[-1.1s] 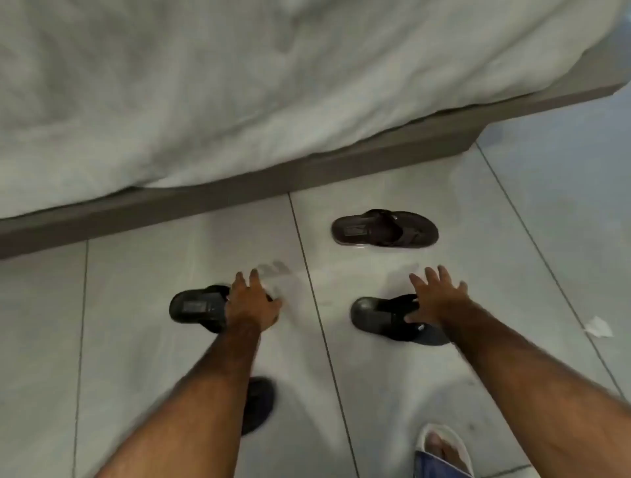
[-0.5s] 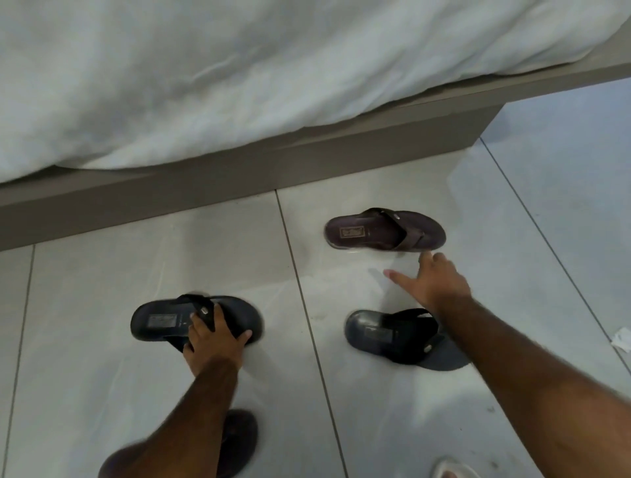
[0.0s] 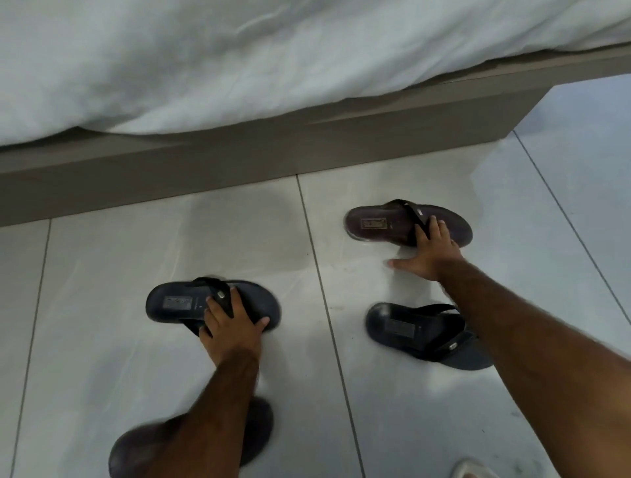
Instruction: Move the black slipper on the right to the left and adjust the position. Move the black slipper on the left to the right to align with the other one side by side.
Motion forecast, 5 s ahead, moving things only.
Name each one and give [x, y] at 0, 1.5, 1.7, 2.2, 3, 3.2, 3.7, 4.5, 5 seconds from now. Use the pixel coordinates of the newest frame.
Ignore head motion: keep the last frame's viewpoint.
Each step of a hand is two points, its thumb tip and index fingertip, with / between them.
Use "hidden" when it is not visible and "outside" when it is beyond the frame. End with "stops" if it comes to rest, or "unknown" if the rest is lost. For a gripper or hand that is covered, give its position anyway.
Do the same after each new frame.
black slipper: [213, 306] [287, 312] [298, 310] [331, 309] [339, 248] [344, 241] [342, 238] [437, 243] [433, 224]
black slipper: [431, 335] [434, 339] [438, 318] [442, 282] [451, 322] [440, 319] [412, 302] [393, 268] [387, 238]
brown slipper: [408, 225] [270, 217] stops
left hand: [266, 315]/[228, 288] [345, 323]/[288, 298] [353, 324]/[299, 296] [381, 335]/[332, 296] [389, 271]/[340, 234] [388, 263]/[344, 226] [424, 330]/[407, 306] [404, 266]/[379, 251] [392, 270]/[385, 224]
right hand: [388, 260]/[420, 224] [448, 363]/[448, 307] [452, 339]/[464, 292] [441, 300]/[469, 262] [482, 339]/[460, 287] [471, 339]/[449, 285] [366, 251]/[352, 226] [451, 266]/[433, 248] [440, 242]/[425, 226]

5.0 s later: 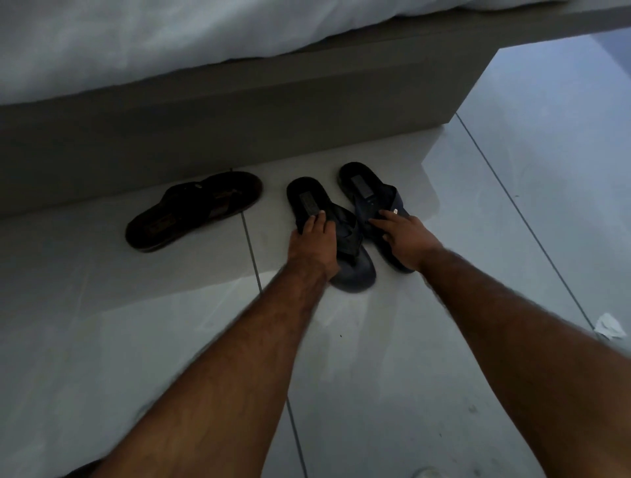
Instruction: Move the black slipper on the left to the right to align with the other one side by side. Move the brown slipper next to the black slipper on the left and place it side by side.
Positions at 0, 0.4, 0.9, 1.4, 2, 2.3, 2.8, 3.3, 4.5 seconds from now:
black slipper: [378, 215] [370, 195] [370, 201] [370, 214] [364, 218] stops
black slipper: [330, 234] [325, 206] [323, 211] [324, 229] [306, 233] stops
brown slipper: [193, 209] [193, 209] [193, 209] [193, 209] [193, 209] [193, 209] [169, 256] [160, 267] [174, 265]
brown slipper: [87, 471] [87, 471] [87, 471] [87, 471] [87, 471] outside [104, 366] [101, 327] [102, 287]
left hand: [338, 267]/[328, 218] [322, 259]/[324, 189] [321, 267]/[325, 199] [325, 282]/[329, 211] [145, 404]/[111, 402] [123, 465]/[97, 471] [190, 316]/[172, 298] [167, 308]/[141, 299] [148, 282]/[148, 253]
right hand: [387, 234]/[372, 218] [365, 210]/[358, 191] [363, 220]/[361, 203] [363, 224]/[368, 207] [218, 249]/[193, 204] [216, 253]/[199, 216] [210, 272]/[198, 250] [200, 294]/[189, 261] [190, 299]/[186, 262]

